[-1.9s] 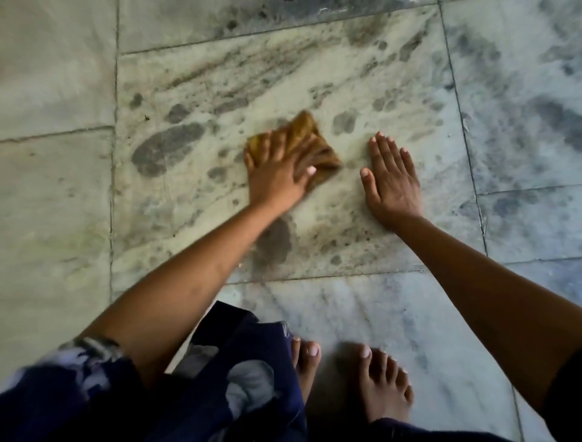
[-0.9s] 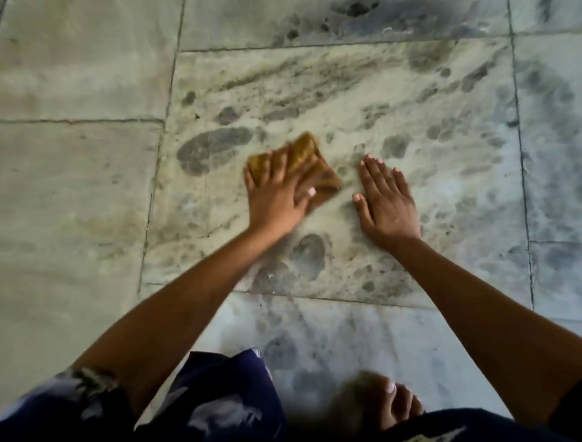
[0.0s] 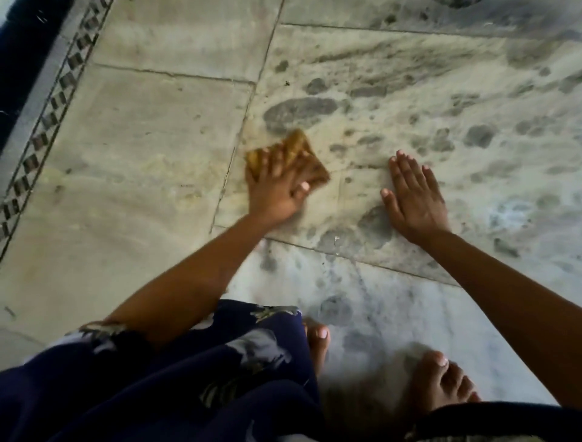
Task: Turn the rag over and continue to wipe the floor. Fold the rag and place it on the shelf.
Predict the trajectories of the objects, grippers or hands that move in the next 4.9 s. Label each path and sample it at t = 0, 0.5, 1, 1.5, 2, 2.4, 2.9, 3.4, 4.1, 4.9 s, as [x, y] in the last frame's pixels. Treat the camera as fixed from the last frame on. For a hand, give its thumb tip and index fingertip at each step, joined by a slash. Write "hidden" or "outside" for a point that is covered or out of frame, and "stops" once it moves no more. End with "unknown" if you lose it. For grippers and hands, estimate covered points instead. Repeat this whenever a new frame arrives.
brown patterned rag: [289, 162] [257, 124] [249, 147] [364, 158] [390, 113] [300, 127] [356, 211] [348, 148] [381, 0] hidden
left hand: [306, 182]/[300, 155] [275, 136]/[266, 111] [262, 164]/[256, 137] [368, 184]/[383, 153] [400, 140]/[410, 110] [313, 144]/[309, 115] [346, 218]/[358, 185] [341, 123]/[360, 134] outside unknown
right hand: [385, 188]/[396, 156] [381, 178]/[392, 151] [380, 178]/[392, 151] [413, 174]/[429, 148] [446, 198]/[465, 169] [446, 206]/[465, 176] [441, 218]/[458, 181] [453, 147]/[472, 107] outside unknown

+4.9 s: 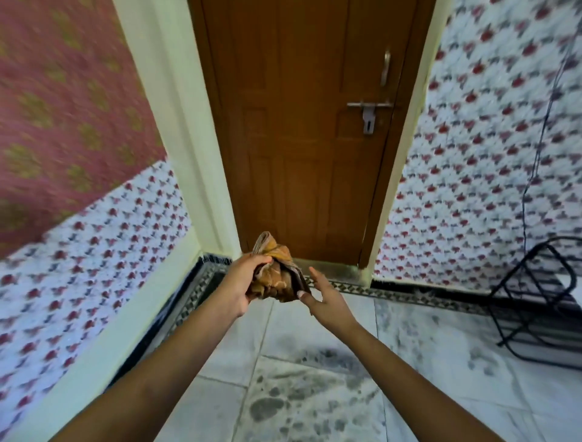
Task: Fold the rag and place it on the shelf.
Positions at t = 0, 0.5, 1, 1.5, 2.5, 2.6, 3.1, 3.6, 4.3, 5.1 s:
brown patterned rag: [276, 271] [241, 283] [230, 316] [267, 301] [268, 284] [256, 291] [270, 347] [264, 326] [258, 299] [244, 238]
left hand: [273, 257]/[271, 258] [228, 260]/[230, 262] [197, 281]/[205, 269] [255, 285]/[255, 260] [177, 205]/[205, 200] [137, 210]/[182, 198] [260, 194]/[264, 198] [260, 163]/[287, 173] [264, 220]/[265, 224] [202, 70]/[219, 87]
right hand: [297, 289]/[309, 265] [275, 282]/[271, 282] [260, 254]/[257, 252] [306, 216]/[299, 216] [355, 202]/[356, 204] [388, 215]/[363, 206] [265, 221]/[266, 205] [276, 199]/[276, 191] [283, 217]/[305, 183] [278, 323]/[278, 282]

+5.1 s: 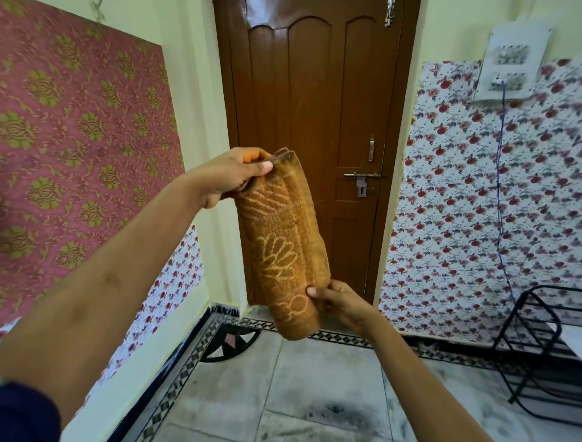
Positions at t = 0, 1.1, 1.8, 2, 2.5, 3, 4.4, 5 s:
brown patterned rag: [285, 246] [284, 299] [288, 276] [295, 270] [309, 301] [350, 331] outside outside
left hand: [272, 163]/[279, 170] [244, 258]/[248, 259] [278, 264]/[278, 264] [275, 259]/[278, 260] [292, 290]/[284, 279] [333, 320]/[321, 307] outside/[577, 296] outside
right hand: [304, 296]/[299, 285] [315, 284]/[330, 266] [327, 255]/[329, 258] [309, 262]/[298, 277] [321, 293]/[326, 292] [364, 320]/[366, 319] outside outside

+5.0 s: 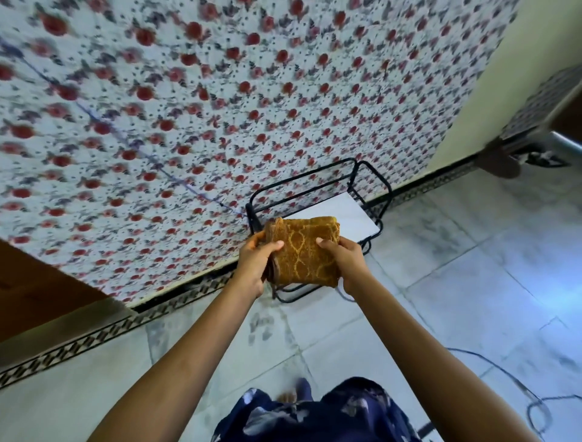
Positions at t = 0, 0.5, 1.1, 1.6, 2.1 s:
brown patterned rag: [304, 251] [349, 196] [331, 194] [320, 217] [323, 208]
left hand: [283, 241]/[273, 231] [335, 195]/[323, 192] [319, 191]/[312, 193] [310, 215]/[304, 216] [318, 211]/[308, 213]
right hand: [317, 239]/[319, 239] [359, 181]/[358, 183] [338, 183]/[339, 186] [326, 209]/[327, 210] [339, 204]/[337, 199]

